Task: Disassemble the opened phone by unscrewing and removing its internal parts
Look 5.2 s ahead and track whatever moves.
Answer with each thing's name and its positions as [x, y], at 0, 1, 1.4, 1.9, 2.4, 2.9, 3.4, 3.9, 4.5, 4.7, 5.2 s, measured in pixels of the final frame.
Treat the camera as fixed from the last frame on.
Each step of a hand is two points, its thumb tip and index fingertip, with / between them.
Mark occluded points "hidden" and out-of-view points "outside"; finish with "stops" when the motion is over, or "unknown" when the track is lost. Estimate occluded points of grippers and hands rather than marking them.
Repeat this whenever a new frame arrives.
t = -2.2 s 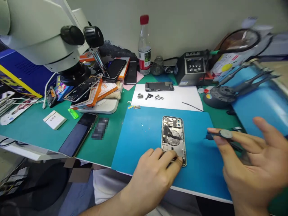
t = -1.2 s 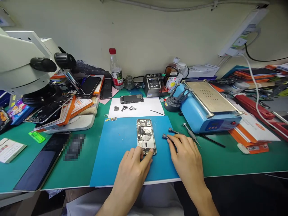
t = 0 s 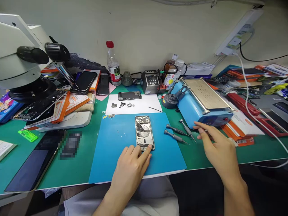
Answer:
gray precision screwdriver: [188, 130] [188, 130] [188, 130] [180, 124] [122, 123] [125, 124] [150, 140] [150, 138] [151, 139] [151, 139] [155, 133]
left hand: [147, 154]/[151, 145] [148, 153]/[151, 144] [148, 152]/[150, 143] [149, 152]/[149, 142] [147, 152]/[146, 149] [149, 152]/[146, 148] [149, 152]/[148, 147] [147, 152]/[148, 148] [146, 153]/[149, 147] [146, 153]/[149, 147] [148, 154]/[149, 144]
right hand: [200, 128]/[194, 123] [171, 132]/[168, 126] [172, 127]/[171, 126] [178, 121]/[180, 121] [131, 121]/[132, 118] [135, 120]/[137, 114] [151, 134]/[156, 121] [151, 135]/[155, 123] [152, 135]/[155, 122] [151, 135]/[155, 122] [155, 133]/[167, 118]

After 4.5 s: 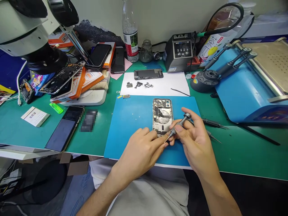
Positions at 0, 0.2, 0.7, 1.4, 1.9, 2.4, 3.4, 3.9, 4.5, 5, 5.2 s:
gray precision screwdriver: [177, 128] [177, 128] [193, 121] [188, 125] [183, 124] [181, 124] [198, 126] [143, 119] [177, 123] [175, 124] [174, 124]
left hand: [165, 142]/[169, 137] [166, 143]/[170, 136] [167, 145]/[170, 133] [162, 143]/[169, 133] [164, 142]/[169, 132] [164, 143]/[170, 133] [170, 150]/[170, 132] [167, 149]/[163, 144] [158, 136]/[158, 121] [156, 131]/[158, 128] [155, 131]/[158, 127]
right hand: [177, 123]/[181, 108] [176, 124]/[181, 108] [183, 122]/[207, 102] [176, 127]/[191, 110] [182, 127]/[193, 111] [183, 124]/[190, 113] [183, 124]/[213, 114] [142, 121]/[139, 112] [172, 121]/[183, 101] [173, 124]/[183, 104] [173, 124]/[182, 105]

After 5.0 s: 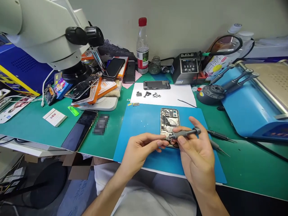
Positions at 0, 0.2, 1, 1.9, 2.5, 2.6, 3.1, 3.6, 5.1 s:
gray precision screwdriver: [182, 134] [182, 133] [181, 134] [184, 135] [199, 139] [194, 140] [188, 136] [182, 137] [181, 141]
left hand: [166, 139]/[167, 136] [164, 139]/[167, 136] [163, 141]/[168, 136] [160, 137]/[166, 133] [157, 141]/[165, 143] [158, 141]/[165, 142] [159, 142]/[166, 140] [159, 141]/[166, 139] [139, 121]/[141, 122]
right hand: [181, 134]/[190, 116] [181, 134]/[190, 116] [179, 135]/[187, 117] [189, 130]/[190, 117] [185, 138]/[202, 126] [181, 139]/[193, 127] [176, 140]/[187, 125] [175, 142]/[186, 127] [182, 140]/[188, 132]

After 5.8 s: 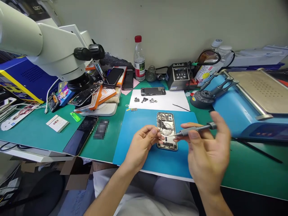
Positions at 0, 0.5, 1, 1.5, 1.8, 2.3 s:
gray precision screwdriver: [191, 130] [182, 131] [181, 130] [180, 129] [196, 130] [185, 135]
left hand: [159, 125]/[158, 133] [160, 131]/[161, 134] [159, 132]/[160, 135] [161, 134]/[163, 136] [157, 136]/[164, 143] [164, 148]/[166, 145]
right hand: [190, 129]/[210, 112] [182, 129]/[195, 118] [180, 129]/[191, 117] [180, 128]/[189, 116] [191, 129]/[206, 114] [175, 138]/[186, 124]

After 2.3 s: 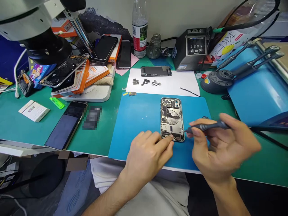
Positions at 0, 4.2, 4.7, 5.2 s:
gray precision screwdriver: [205, 127] [216, 126] stops
left hand: [171, 141]/[172, 136] [141, 118]/[145, 121] [148, 115]/[148, 119] [136, 79]/[133, 73]
right hand: [186, 130]/[213, 113] [210, 122]/[218, 110] [212, 124]/[215, 112] [217, 126]/[222, 111]

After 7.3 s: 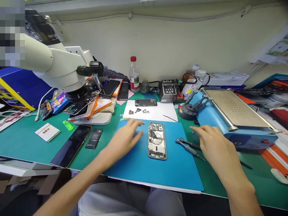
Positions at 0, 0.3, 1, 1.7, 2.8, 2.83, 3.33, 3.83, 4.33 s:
gray precision screwdriver: [194, 133] [196, 136] [200, 143] [200, 143] [200, 143] [200, 143] [200, 143] [200, 143] hidden
opened phone chassis: [157, 140] [157, 140] [159, 143] [159, 152] [159, 152] [159, 152] [159, 152] [159, 152] [158, 155]
small camera module with flex cable: [146, 111] [146, 111] [149, 119] [153, 129] [155, 132] [155, 132] [155, 132] [160, 129] [170, 126]
left hand: [140, 130]/[144, 126] [146, 134]/[147, 134] [153, 157]/[154, 152] [149, 146]/[149, 146] [144, 137]/[152, 131] [144, 137]/[152, 131] [144, 137]/[152, 132] [146, 140]/[151, 134] [171, 176]/[179, 170]
right hand: [201, 133]/[191, 128] [162, 123]/[163, 117] [141, 116]/[144, 109] [152, 132]/[156, 129] [158, 136]/[155, 135] [158, 136]/[155, 135] [157, 138]/[155, 134] [161, 134]/[160, 134] [182, 124]/[181, 122]

